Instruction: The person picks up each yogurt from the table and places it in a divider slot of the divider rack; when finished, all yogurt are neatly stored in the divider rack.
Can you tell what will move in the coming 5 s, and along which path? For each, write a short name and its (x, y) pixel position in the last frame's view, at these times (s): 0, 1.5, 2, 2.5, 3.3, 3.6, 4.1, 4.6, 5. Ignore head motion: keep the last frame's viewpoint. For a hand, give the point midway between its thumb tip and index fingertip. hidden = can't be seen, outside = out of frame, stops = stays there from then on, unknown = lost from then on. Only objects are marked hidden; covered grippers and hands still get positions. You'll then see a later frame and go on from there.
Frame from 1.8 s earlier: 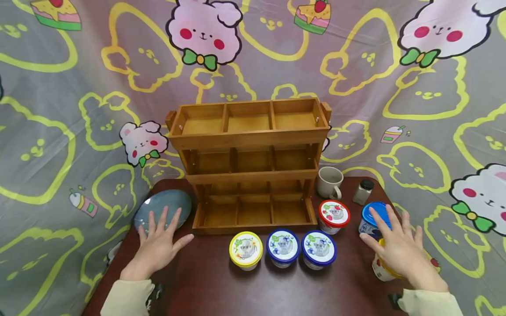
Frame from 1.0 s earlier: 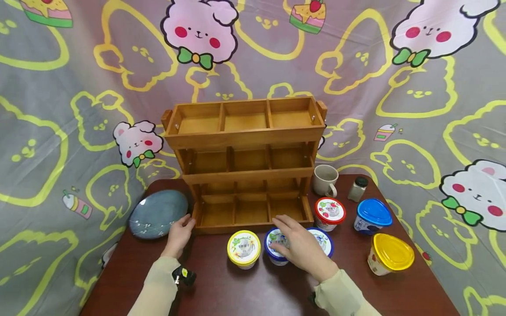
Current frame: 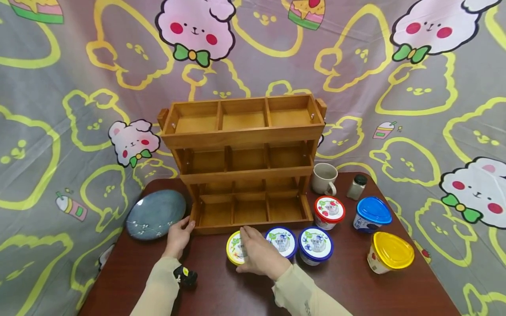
round yogurt cup with yellow-rimmed lid: (238, 249) (232, 224) (222, 206) (216, 203) (212, 208) stops
right hand: (239, 250) (233, 225) (222, 206) (216, 202) (212, 207) (213, 207) (220, 202) (262, 208) (275, 230)

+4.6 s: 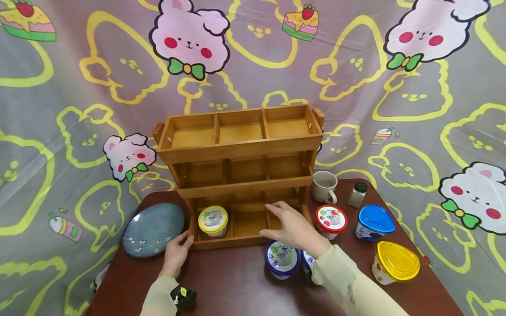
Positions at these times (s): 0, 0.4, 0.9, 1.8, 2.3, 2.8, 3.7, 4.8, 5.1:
round yogurt cup with blue-rimmed lid: (282, 260) (282, 260) (281, 266) (274, 272) (274, 270) (272, 268) (259, 220) (248, 214) (248, 215)
right hand: (262, 220) (276, 242) (274, 257) (271, 264) (270, 264) (270, 263) (259, 218) (250, 213) (249, 216)

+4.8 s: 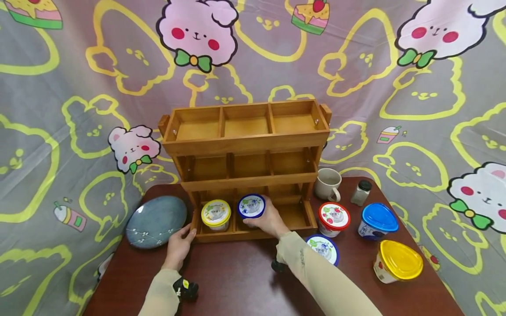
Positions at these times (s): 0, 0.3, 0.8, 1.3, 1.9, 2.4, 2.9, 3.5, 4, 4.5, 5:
round yogurt cup with blue-rimmed lid: (322, 251) (322, 251) (322, 251) (322, 251) (322, 251) (322, 251) (322, 254) (323, 254) (322, 254) (323, 254) (321, 241)
right hand: (253, 209) (252, 212) (255, 211) (261, 208) (328, 231) (336, 253) (332, 255) (328, 253) (325, 254) (325, 255) (323, 241)

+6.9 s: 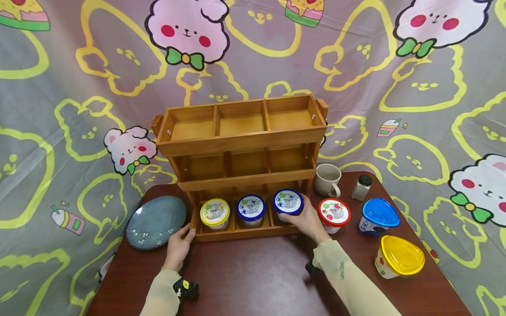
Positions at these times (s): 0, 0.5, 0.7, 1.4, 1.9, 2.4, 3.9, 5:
right hand: (290, 205) (290, 207) (291, 207) (297, 205) (323, 200) (346, 221) (339, 213) (337, 213)

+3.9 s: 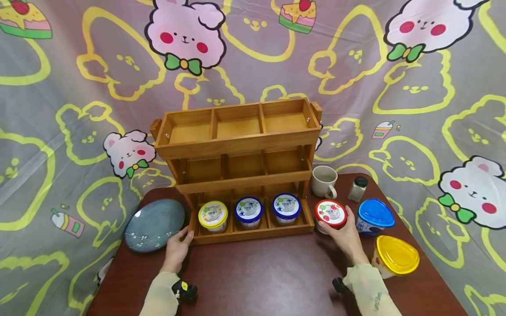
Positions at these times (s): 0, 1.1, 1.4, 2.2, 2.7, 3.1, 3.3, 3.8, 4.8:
round yogurt cup with red-rimmed lid: (330, 215) (330, 215) (330, 215) (332, 227) (323, 253) (306, 258) (302, 255) (292, 238) (245, 133)
right hand: (335, 214) (333, 213) (333, 214) (335, 225) (326, 252) (308, 257) (303, 255) (294, 237) (248, 132)

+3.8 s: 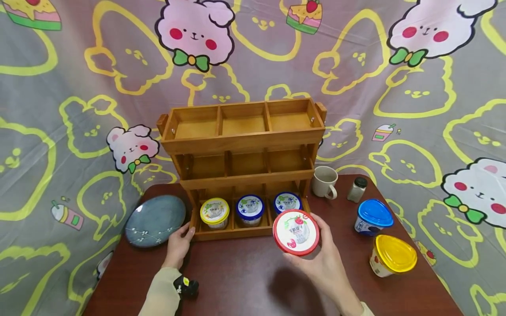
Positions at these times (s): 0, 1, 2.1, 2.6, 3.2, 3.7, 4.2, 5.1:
round yogurt cup with red-rimmed lid: (296, 233) (258, 127) (190, 106) (190, 115) stops
right hand: (298, 233) (258, 127) (190, 98) (190, 110) (193, 111) (192, 113) (202, 101) (336, 173)

